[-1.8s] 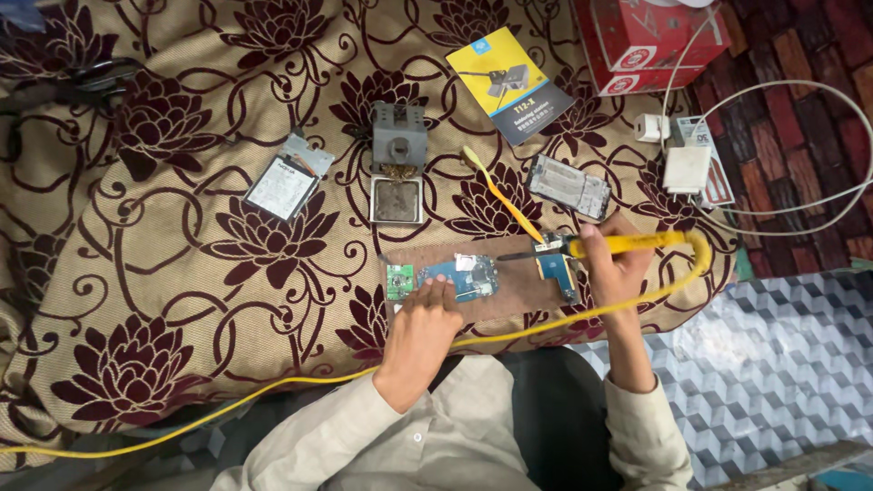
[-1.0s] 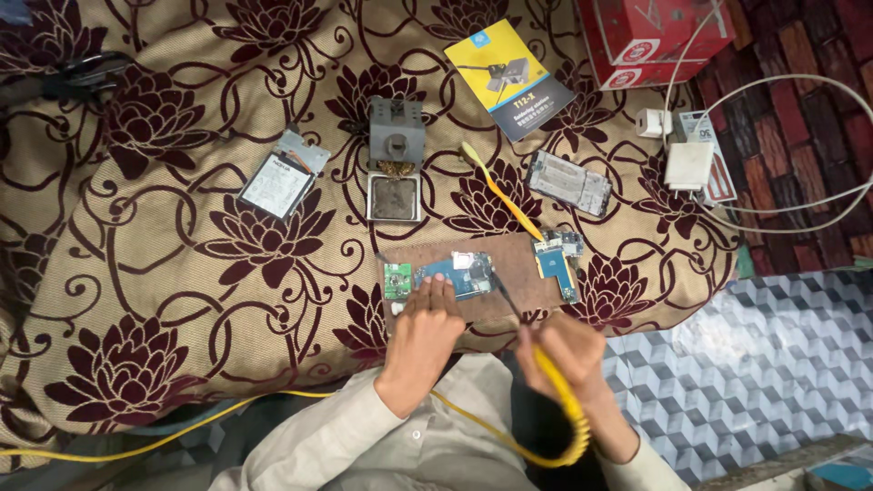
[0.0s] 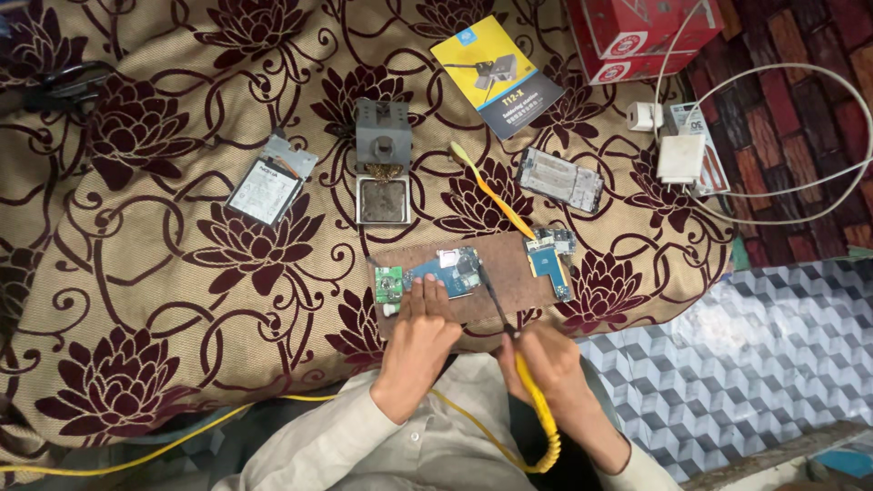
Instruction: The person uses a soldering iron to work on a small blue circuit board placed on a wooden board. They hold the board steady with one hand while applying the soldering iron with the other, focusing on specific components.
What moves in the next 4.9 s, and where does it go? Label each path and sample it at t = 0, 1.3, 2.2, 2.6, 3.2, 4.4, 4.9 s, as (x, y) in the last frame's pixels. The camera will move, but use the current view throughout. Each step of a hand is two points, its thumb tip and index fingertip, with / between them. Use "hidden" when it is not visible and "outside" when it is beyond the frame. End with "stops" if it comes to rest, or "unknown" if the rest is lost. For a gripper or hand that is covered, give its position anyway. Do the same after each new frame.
yellow soldering iron: (522, 366) (512, 357) (545, 348) stops
left hand: (434, 320)/(432, 281) (439, 322)/(436, 283) (438, 321)/(436, 286) (425, 312)/(430, 298) (411, 311)/(415, 291) (428, 314)/(436, 280) (430, 318)/(436, 283)
right hand: (506, 338)/(525, 352) (495, 336)/(510, 339) (522, 323)/(544, 334) (517, 325)/(537, 334) (510, 322)/(533, 333) (517, 331)/(536, 335) (516, 325)/(538, 335)

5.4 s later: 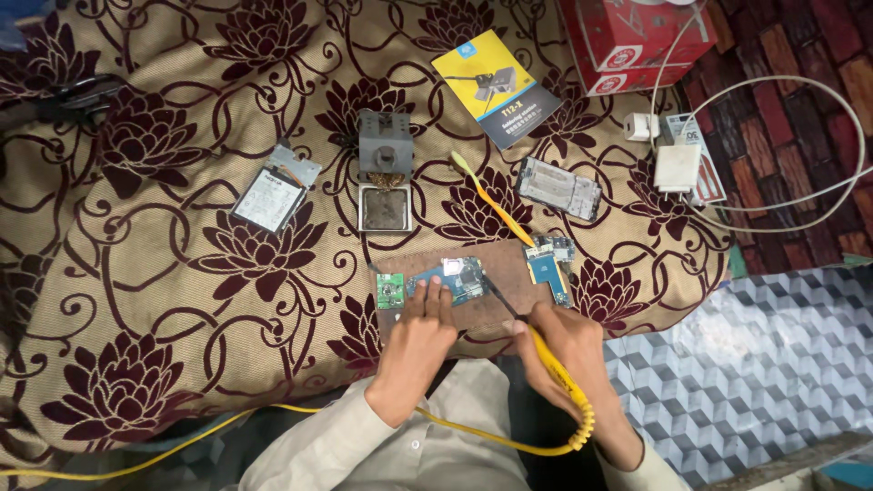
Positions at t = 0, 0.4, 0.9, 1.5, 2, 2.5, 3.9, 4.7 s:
yellow soldering iron: (544, 353) (548, 349) (525, 365) (560, 348) (560, 350) (525, 371) (501, 386) (508, 372)
right hand: (519, 324)/(538, 333) (520, 328)/(537, 333) (505, 352)/(521, 349) (531, 321)/(550, 336) (530, 321)/(548, 336) (507, 345)/(522, 357) (487, 358)/(502, 363) (493, 342)/(508, 349)

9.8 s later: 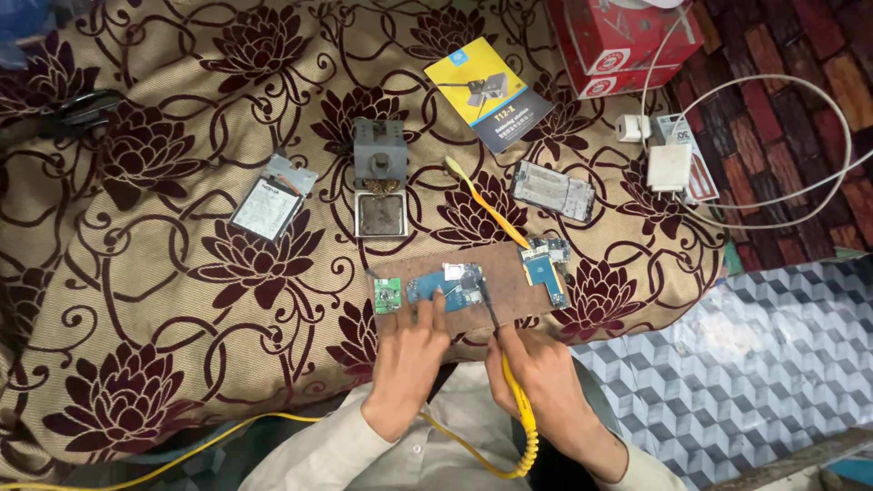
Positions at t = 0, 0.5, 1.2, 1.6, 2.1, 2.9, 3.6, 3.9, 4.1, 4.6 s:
right hand: (494, 347)/(508, 351) (494, 349)/(508, 351) (491, 348)/(502, 350) (490, 346)/(504, 350) (494, 341)/(512, 350) (498, 337)/(515, 340) (497, 340)/(513, 347) (491, 342)/(511, 349) (493, 345)/(513, 355) (492, 365)/(508, 351)

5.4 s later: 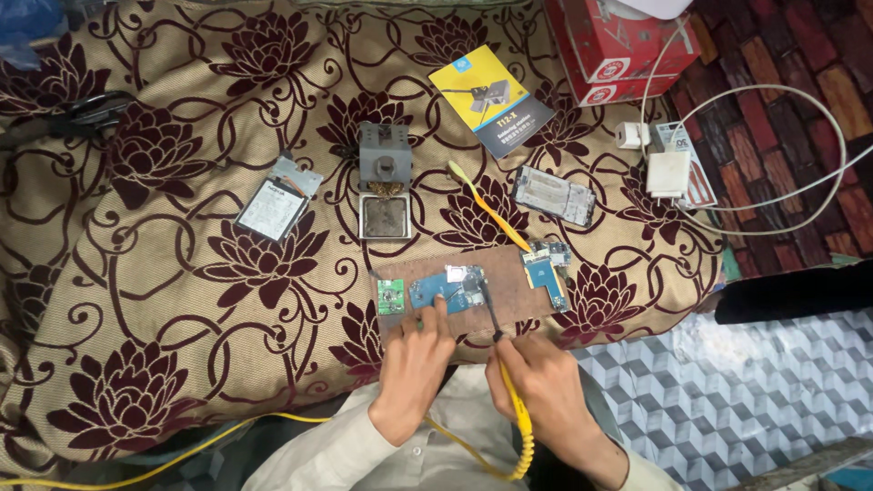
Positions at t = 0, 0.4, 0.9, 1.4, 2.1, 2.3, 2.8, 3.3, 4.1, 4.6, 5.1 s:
right hand: (497, 360)/(504, 359) (494, 369)/(502, 364) (489, 361)/(498, 359) (487, 361)/(498, 364) (489, 377)/(497, 369) (488, 367)/(497, 366) (492, 379)/(496, 368) (503, 392)/(493, 355) (475, 370)/(491, 353) (490, 366)/(501, 361) (491, 367)/(500, 360)

